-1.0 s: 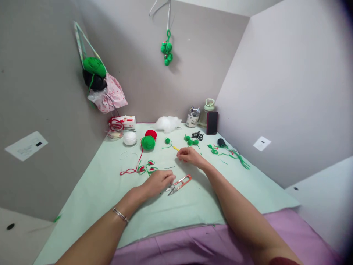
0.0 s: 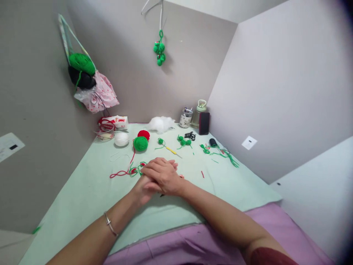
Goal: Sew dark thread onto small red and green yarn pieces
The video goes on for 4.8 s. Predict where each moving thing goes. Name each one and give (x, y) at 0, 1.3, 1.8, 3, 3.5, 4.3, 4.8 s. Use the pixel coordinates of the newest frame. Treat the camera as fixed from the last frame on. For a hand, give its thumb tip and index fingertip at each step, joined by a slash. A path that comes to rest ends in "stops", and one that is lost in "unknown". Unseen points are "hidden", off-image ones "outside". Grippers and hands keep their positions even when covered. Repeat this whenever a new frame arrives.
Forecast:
short scrap of dark thread: hidden hidden hidden hidden (173, 145) (175, 161) (222, 134)
left hand: (165, 169)/(168, 165) (169, 170)/(172, 166) (170, 171)/(173, 169) (169, 169)/(170, 156) (158, 160)/(164, 166) (131, 144)/(134, 144) (138, 147)/(141, 149)

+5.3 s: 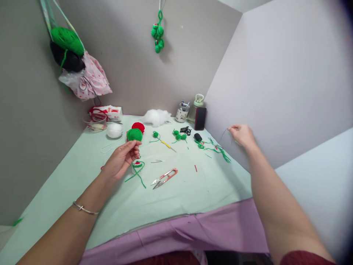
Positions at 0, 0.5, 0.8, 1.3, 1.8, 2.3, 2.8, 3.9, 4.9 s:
black thread spool: (198, 137) (198, 137) (196, 136) (164, 129) (144, 142) (164, 139) (170, 137) (190, 134) (162, 158)
left hand: (137, 141)/(140, 144) (138, 142)/(141, 144) (140, 144)/(143, 146) (145, 146)/(147, 146) (152, 153)/(152, 157) (138, 144)/(139, 148) (100, 131)/(100, 134) (80, 133)/(80, 134) (150, 156)/(153, 161)
right hand: (229, 129)/(228, 131) (214, 132)/(214, 130) (197, 136)/(198, 132) (176, 126)/(171, 124) (157, 142)/(156, 135) (169, 135)/(166, 135) (176, 134)/(176, 132) (199, 121)/(191, 127) (170, 152)/(158, 150)

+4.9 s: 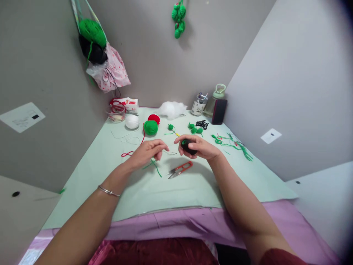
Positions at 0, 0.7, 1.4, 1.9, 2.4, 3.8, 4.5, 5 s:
black thread spool: (189, 146) (200, 125) (207, 125) (179, 145) (183, 136) (184, 135) (215, 121) (179, 141)
long length of dark thread: (127, 140) (126, 140) (124, 140) (125, 140) hidden (122, 146) (126, 171) (134, 183)
right hand: (188, 144)/(176, 142) (202, 121)/(197, 119) (209, 119)/(202, 120) (179, 141)/(169, 138) (183, 137)/(179, 135) (187, 135)/(182, 131) (222, 114)/(217, 121) (183, 139)/(177, 135)

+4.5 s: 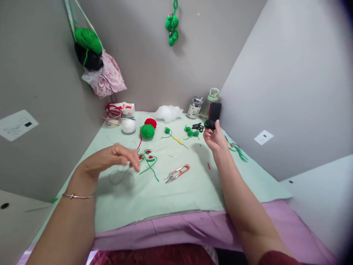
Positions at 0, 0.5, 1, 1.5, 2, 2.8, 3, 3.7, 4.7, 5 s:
black thread spool: (210, 124) (173, 144) (199, 126) (210, 124) (169, 142) (201, 126) (195, 126) (183, 129) (203, 125) (193, 127)
long length of dark thread: (121, 177) (130, 189) (132, 186) (128, 180) (126, 184) (130, 180) (129, 180) (130, 187) (129, 179) (129, 179)
left hand: (134, 163)/(136, 169) (168, 158)/(167, 137) (152, 145)/(152, 151) (137, 140)/(135, 144) (168, 155)/(170, 143) (127, 128)/(128, 133) (127, 130)/(126, 127) (161, 149)/(163, 154) (95, 125)/(95, 127) (120, 130)/(111, 117)
right hand: (216, 117)/(211, 124) (179, 142)/(173, 139) (204, 118)/(201, 125) (215, 117)/(213, 124) (172, 145)/(171, 137) (207, 118)/(203, 126) (200, 121)/(200, 124) (187, 129)/(186, 126) (202, 125)/(206, 121) (192, 129)/(195, 121)

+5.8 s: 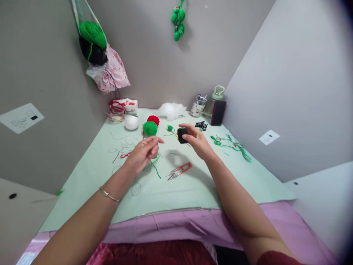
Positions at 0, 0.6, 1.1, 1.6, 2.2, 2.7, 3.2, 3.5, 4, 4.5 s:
black thread spool: (183, 135) (165, 151) (165, 151) (165, 151) (165, 151) (165, 151) (172, 147) (191, 132) (204, 135) (213, 136)
orange thread snips: (180, 171) (180, 171) (177, 168) (176, 142) (175, 144) (172, 145) (176, 143) (195, 130) (209, 133) (201, 148)
long length of dark thread: (135, 183) (139, 178) (138, 178) (138, 178) (139, 178) (138, 178) (138, 176) (133, 175) (131, 172) (131, 172)
left hand: (159, 139)/(163, 143) (150, 136)/(153, 139) (147, 132)/(150, 136) (150, 135)/(153, 139) (150, 135)/(153, 140) (151, 135)/(154, 141) (140, 130)/(144, 135) (126, 125)/(126, 126) (101, 128)/(101, 126) (97, 124)/(92, 118)
right hand: (183, 136)/(180, 127) (180, 157)/(178, 155) (178, 170)/(176, 169) (174, 144)/(169, 144) (172, 145)/(171, 141) (170, 149)/(168, 144) (171, 149)/(175, 143) (190, 136)/(193, 133) (207, 136)/(209, 136) (140, 131)/(139, 134)

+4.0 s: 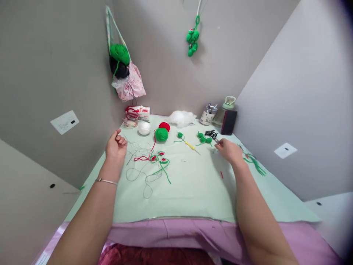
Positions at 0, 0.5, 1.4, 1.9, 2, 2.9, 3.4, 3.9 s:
black thread spool: (214, 143) (223, 145) stops
orange thread snips: (219, 142) (210, 157) stops
long length of dark thread: (141, 175) (141, 175) (143, 177) (135, 173) (135, 173) (145, 184) (147, 186) (147, 186)
left hand: (119, 132)/(119, 131) (116, 129)/(113, 124) (142, 133)/(142, 126) (176, 164)/(181, 160) (177, 164)/(181, 160) (169, 149)/(170, 153) (171, 151)/(169, 151) (174, 156)/(172, 158)
right hand: (217, 145)/(218, 145) (152, 137)/(151, 140) (153, 137)/(153, 138) (174, 147)/(173, 145) (176, 145)/(175, 144) (172, 148)/(173, 147) (178, 144)/(174, 141) (179, 143)/(176, 141)

